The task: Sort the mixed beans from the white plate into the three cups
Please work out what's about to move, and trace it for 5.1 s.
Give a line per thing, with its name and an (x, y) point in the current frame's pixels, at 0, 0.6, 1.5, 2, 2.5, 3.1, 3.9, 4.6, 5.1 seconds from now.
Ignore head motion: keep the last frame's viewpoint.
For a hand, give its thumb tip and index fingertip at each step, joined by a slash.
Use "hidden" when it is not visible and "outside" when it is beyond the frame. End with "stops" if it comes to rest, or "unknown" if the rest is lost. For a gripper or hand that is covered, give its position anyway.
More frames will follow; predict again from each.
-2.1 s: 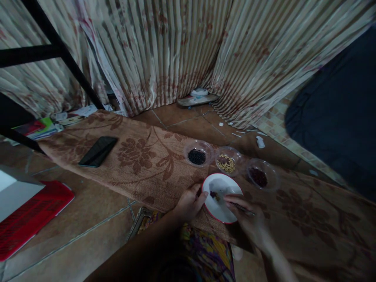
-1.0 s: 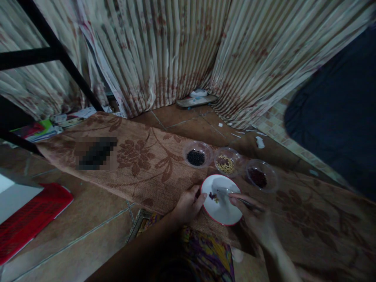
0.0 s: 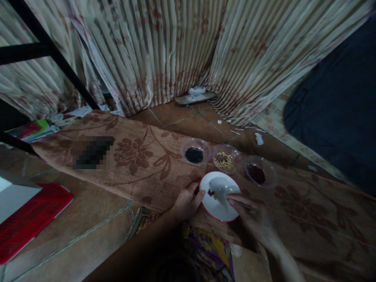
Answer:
metal tweezers: (235, 201) (231, 199) (233, 201) (233, 200) (235, 202) (239, 205) (231, 202) (237, 203) (300, 190)

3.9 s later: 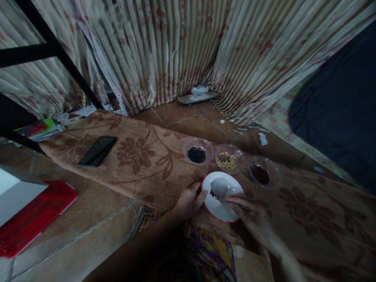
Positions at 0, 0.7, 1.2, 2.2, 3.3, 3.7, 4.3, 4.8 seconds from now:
metal tweezers: (234, 203) (240, 203) (306, 191) (234, 206) (234, 207) (234, 208) (235, 209) (244, 209)
right hand: (231, 204)/(225, 201) (238, 204)/(232, 200) (294, 185)/(291, 180) (229, 207)/(223, 202) (229, 208)/(222, 204) (230, 209)/(223, 205) (231, 210)/(224, 206) (240, 209)/(234, 204)

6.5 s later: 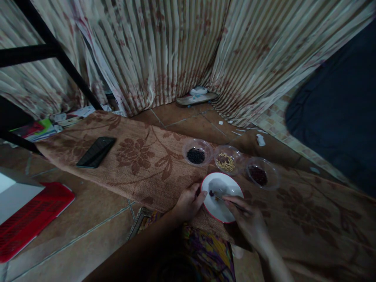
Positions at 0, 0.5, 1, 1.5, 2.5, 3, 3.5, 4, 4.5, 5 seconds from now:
metal tweezers: (231, 203) (239, 203) (303, 190) (238, 203) (228, 202) (231, 202) (232, 204) (233, 204) (239, 199) (236, 203)
right hand: (228, 203)/(222, 199) (236, 203)/(231, 199) (294, 184)/(292, 181) (235, 204)/(230, 198) (226, 204)/(220, 198) (228, 202)/(222, 196) (228, 204)/(222, 198) (230, 204)/(224, 199) (235, 200)/(232, 197) (232, 203)/(228, 201)

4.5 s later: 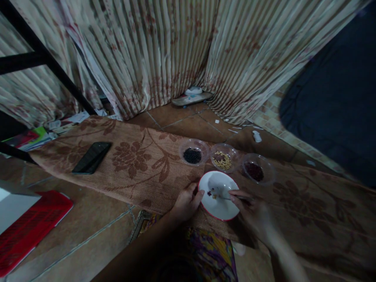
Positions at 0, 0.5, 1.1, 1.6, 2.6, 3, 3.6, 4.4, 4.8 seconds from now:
right hand: (232, 197)/(229, 195) (229, 201)/(225, 199) (229, 195)/(228, 193) (226, 194)/(224, 193) (227, 195)/(224, 194) (225, 194)/(223, 193) (226, 195)/(224, 193) (226, 194)/(223, 194) (232, 193)/(230, 191)

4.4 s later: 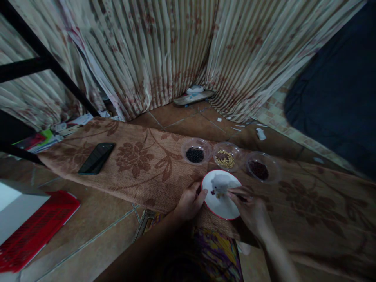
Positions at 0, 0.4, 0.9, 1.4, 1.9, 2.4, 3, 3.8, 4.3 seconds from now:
metal tweezers: (234, 195) (241, 193) (234, 193) (231, 194) (230, 194) (231, 194) (262, 179) (236, 196) (231, 196)
right hand: (230, 193)/(227, 193) (235, 192)/(233, 189) (229, 192)/(226, 190) (226, 193)/(223, 191) (226, 192)/(223, 191) (227, 192)/(224, 191) (249, 174)/(248, 172) (233, 197)/(231, 195) (228, 196)/(227, 194)

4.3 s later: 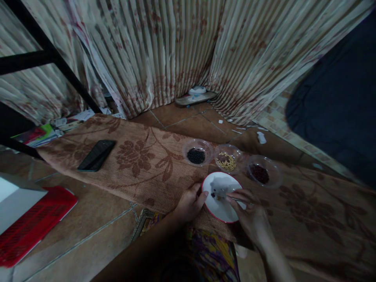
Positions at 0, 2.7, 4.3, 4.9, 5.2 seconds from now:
metal tweezers: (232, 199) hidden (248, 207) (243, 206) (242, 206)

